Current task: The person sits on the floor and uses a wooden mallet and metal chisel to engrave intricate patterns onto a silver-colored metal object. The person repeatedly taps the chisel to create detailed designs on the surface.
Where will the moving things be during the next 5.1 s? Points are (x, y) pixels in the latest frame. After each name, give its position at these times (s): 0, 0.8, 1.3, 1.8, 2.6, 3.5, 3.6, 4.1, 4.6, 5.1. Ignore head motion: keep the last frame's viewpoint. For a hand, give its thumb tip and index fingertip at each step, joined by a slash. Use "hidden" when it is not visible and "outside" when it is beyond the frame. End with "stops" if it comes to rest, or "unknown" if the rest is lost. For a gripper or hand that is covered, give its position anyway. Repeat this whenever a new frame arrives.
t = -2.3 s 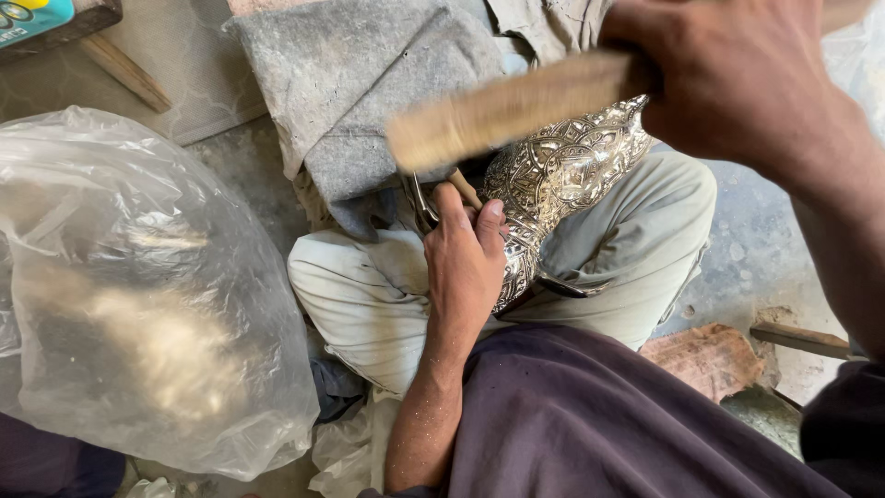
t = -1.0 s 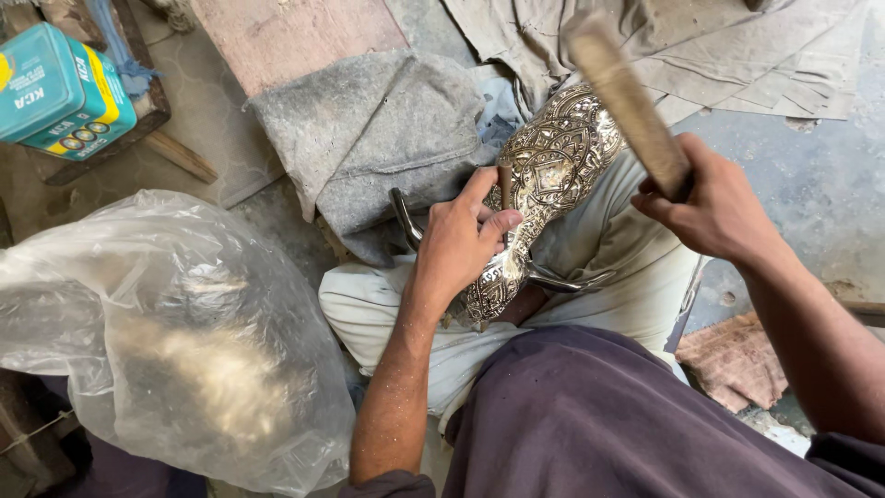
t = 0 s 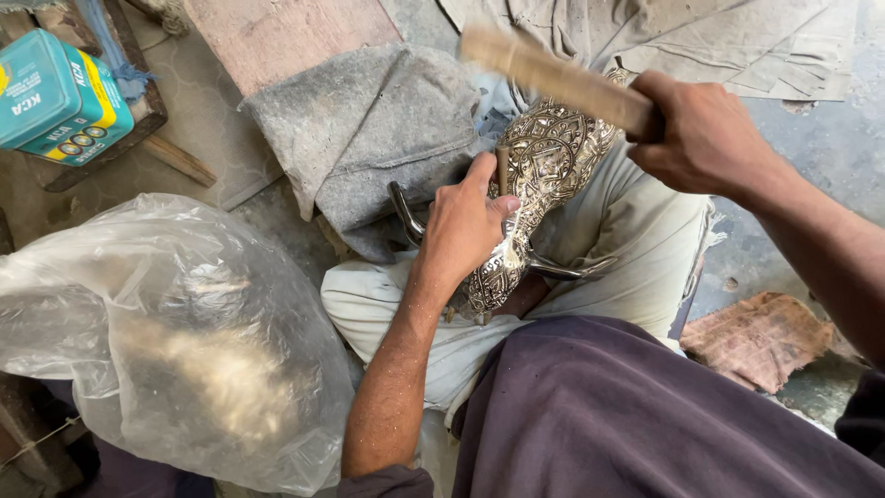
wooden mallet stick: (588, 91) (570, 67) (561, 105) (559, 91) (558, 119) (496, 81) (566, 123) (578, 104) (575, 83) (545, 97)
small metal chisel: (503, 174) (501, 172) (505, 174) (467, 177) (459, 204) (461, 203) (463, 202) (478, 189) (495, 177) (484, 180)
engraved silver metal figure: (539, 180) (539, 178) (538, 178) (529, 182) (517, 193) (522, 195) (522, 198) (530, 181) (538, 175) (531, 179)
left hand: (519, 198)/(496, 164) (517, 195)/(491, 172) (521, 200)/(495, 177) (490, 189)/(466, 157) (482, 206)/(464, 212) (484, 207)/(466, 215) (486, 208)/(470, 203) (499, 206)/(475, 170) (506, 203)/(488, 183) (502, 203)/(476, 177)
right hand: (648, 146)/(641, 118) (629, 127)/(621, 104) (625, 140)/(614, 116) (620, 132)/(614, 91) (572, 107)/(555, 86) (580, 105)/(560, 85) (587, 106)/(570, 96) (625, 163)/(628, 113) (622, 151)/(618, 111) (622, 122)/(603, 99)

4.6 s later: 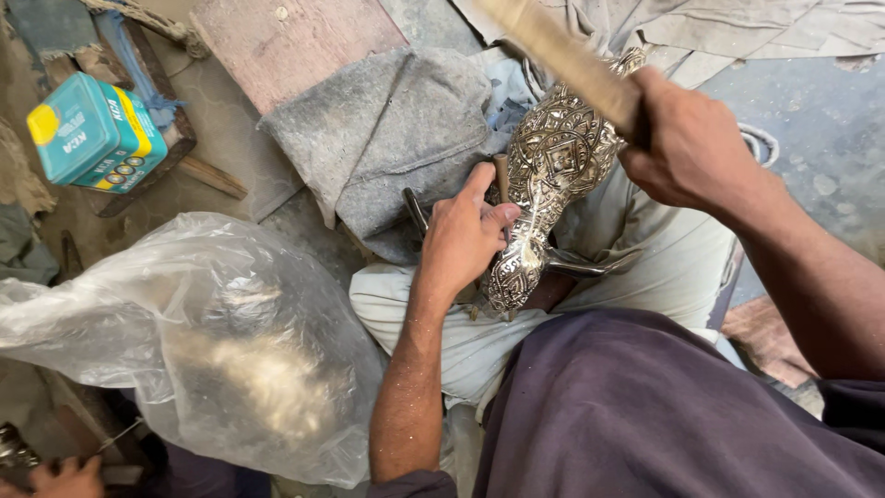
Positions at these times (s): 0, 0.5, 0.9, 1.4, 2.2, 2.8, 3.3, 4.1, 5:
wooden mallet stick: (588, 76) (556, 93) (585, 87) (592, 115) (595, 93) (559, 58) (592, 110) (593, 140) (658, 102)
small metal chisel: (503, 181) (492, 185) (492, 185) (490, 188) (487, 180) (486, 183) (488, 186) (481, 209) (509, 219)
engraved silver metal figure: (548, 177) (541, 181) (541, 182) (538, 189) (533, 184) (528, 185) (530, 185) (535, 194) (554, 177)
left hand: (516, 207)/(497, 187) (512, 207)/(485, 182) (510, 206)/(482, 181) (511, 209)/(482, 187) (508, 199)/(477, 189) (506, 200)/(477, 180) (504, 205)/(475, 190) (499, 222)/(477, 200) (534, 224)/(508, 201)
right hand: (640, 145)/(635, 103) (640, 114)/(619, 91) (644, 101)/(627, 83) (636, 109)/(612, 98) (642, 89)/(627, 82) (632, 91)/(618, 78) (640, 94)/(626, 90) (628, 136)/(621, 120) (653, 184)/(682, 158)

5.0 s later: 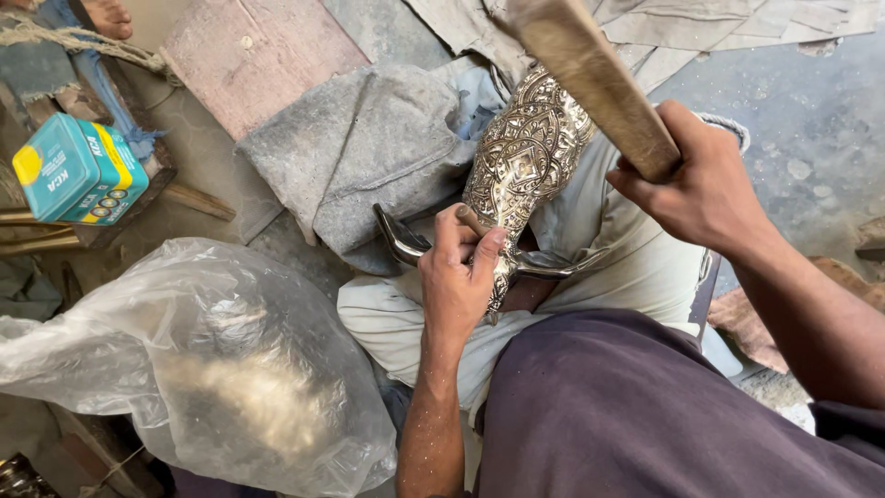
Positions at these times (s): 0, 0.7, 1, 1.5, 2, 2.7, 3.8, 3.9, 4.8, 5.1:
wooden mallet stick: (608, 94) (537, 97) (576, 160) (563, 109) (568, 165) (557, 151) (595, 195) (563, 158) (613, 111) (615, 114)
small metal chisel: (476, 225) (488, 217) (488, 225) (487, 217) (488, 219) (483, 216) (490, 233) (491, 228) (505, 232) (504, 237)
engraved silver metal figure: (514, 180) (519, 181) (521, 193) (512, 176) (520, 192) (517, 182) (528, 159) (516, 185) (524, 172) (524, 173)
left hand: (500, 228)/(474, 208) (508, 223)/(492, 208) (508, 227)/(493, 211) (503, 228)/(491, 207) (506, 229)/(495, 207) (502, 227)/(495, 204) (508, 236)/(497, 224) (507, 237)/(495, 216) (522, 243)/(506, 215) (521, 246)/(507, 222)
right hand: (614, 176)/(641, 147) (603, 151)/(594, 123) (628, 160)/(600, 123) (641, 164)/(617, 144) (635, 164)/(624, 153) (626, 175)/(628, 157) (630, 204)/(641, 185) (622, 206)/(639, 188) (646, 205)/(651, 170) (648, 205)/(654, 175)

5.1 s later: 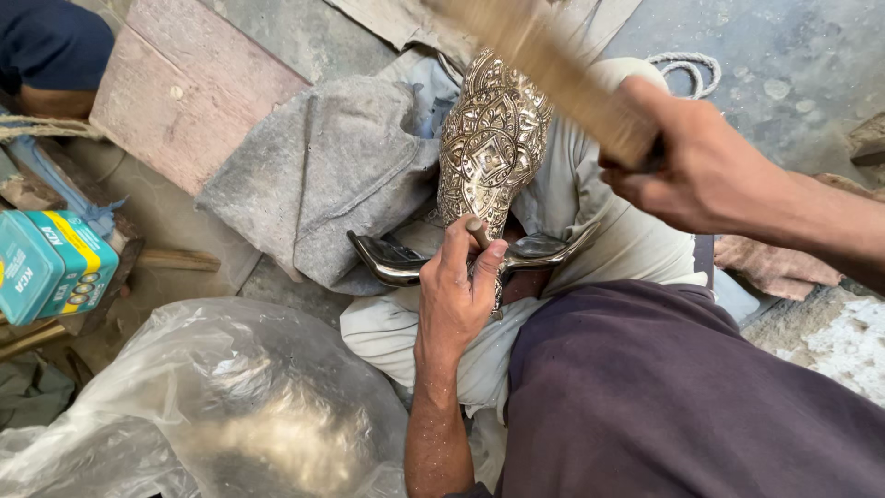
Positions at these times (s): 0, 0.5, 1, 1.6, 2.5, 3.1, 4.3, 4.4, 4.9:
wooden mallet stick: (567, 80) (596, 80) (590, 102) (556, 139) (588, 179) (524, 238) (519, 292) (578, 254) (581, 234)
small metal chisel: (481, 237) (485, 238) (485, 239) (486, 241) (453, 251) (469, 288) hidden hidden hidden
left hand: (500, 243)/(481, 220) (504, 246)/(483, 217) (503, 247)/(486, 221) (505, 248)/(490, 221) (474, 249)/(462, 246) (491, 277)/(470, 271) (487, 298)/(482, 279) (494, 299)/(491, 278) (478, 296)/(452, 281)
right hand: (623, 169)/(623, 136) (619, 183)/(614, 148) (608, 183)/(605, 152) (626, 178)/(612, 154) (658, 187)/(638, 152) (622, 212)/(601, 186) (615, 236)/(605, 209) (598, 223)/(599, 210) (628, 207)/(620, 184)

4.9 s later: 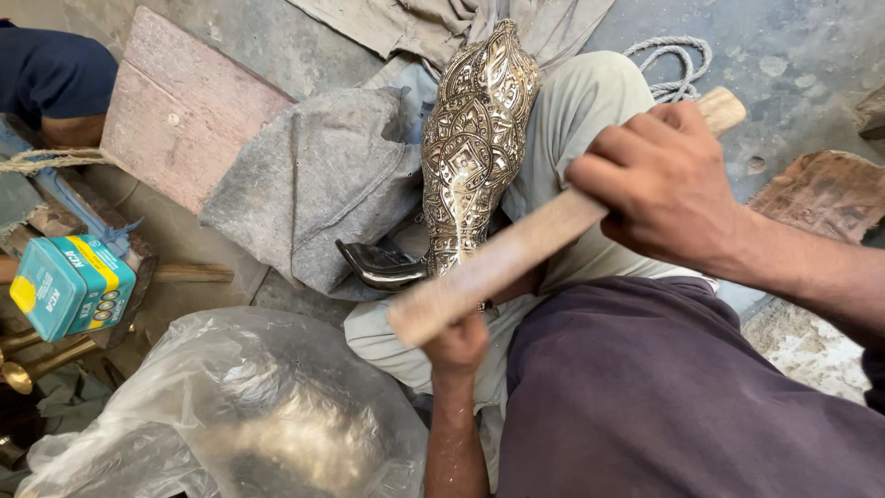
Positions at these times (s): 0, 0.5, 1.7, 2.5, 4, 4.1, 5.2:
wooden mallet stick: (553, 225) (581, 85) (479, 159) (458, 123) (546, 155) (544, 151) (546, 167)
small metal chisel: hidden (402, 264) (430, 237) (437, 215) (449, 228) (442, 231) (455, 231)
engraved silver metal figure: (470, 166) (467, 172) (446, 143) (452, 178) (468, 140) (468, 140) (471, 147)
left hand: (462, 292)/(436, 278) (424, 259)/(390, 242) (458, 220)/(442, 207) (451, 225)/(442, 206) (469, 232)/(452, 227) (467, 236)/(450, 227) (473, 234)/(455, 236)
right hand: (601, 194)/(587, 172) (602, 181)/(619, 133) (536, 145)/(513, 118) (539, 127)/(529, 104) (600, 145)/(580, 129) (599, 141)/(580, 119) (583, 157)/(576, 143)

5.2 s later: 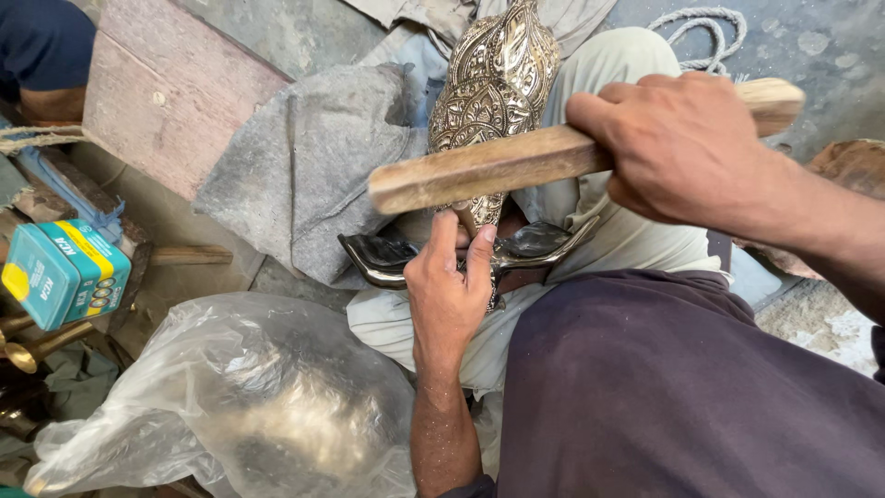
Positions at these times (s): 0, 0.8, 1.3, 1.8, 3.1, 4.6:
wooden mallet stick: (567, 152) (502, 115) (553, 149) (516, 83) (448, 218) (588, 98)
small metal chisel: (465, 221) (458, 222) (454, 222) (421, 246) hidden (412, 259)
engraved silver metal figure: (484, 127) (483, 167) (479, 132) (469, 164) (479, 136) (470, 164)
left hand: (484, 225)/(464, 226) (481, 230)/(458, 217) (474, 222)/(456, 213) (441, 236)/(423, 231) (464, 244)/(448, 249) (438, 253)/(411, 245)
right hand: (609, 142)/(602, 126) (604, 147)/(586, 116) (597, 138)/(586, 115) (621, 109)/(615, 81) (563, 148)/(557, 127) (623, 178)/(649, 136)

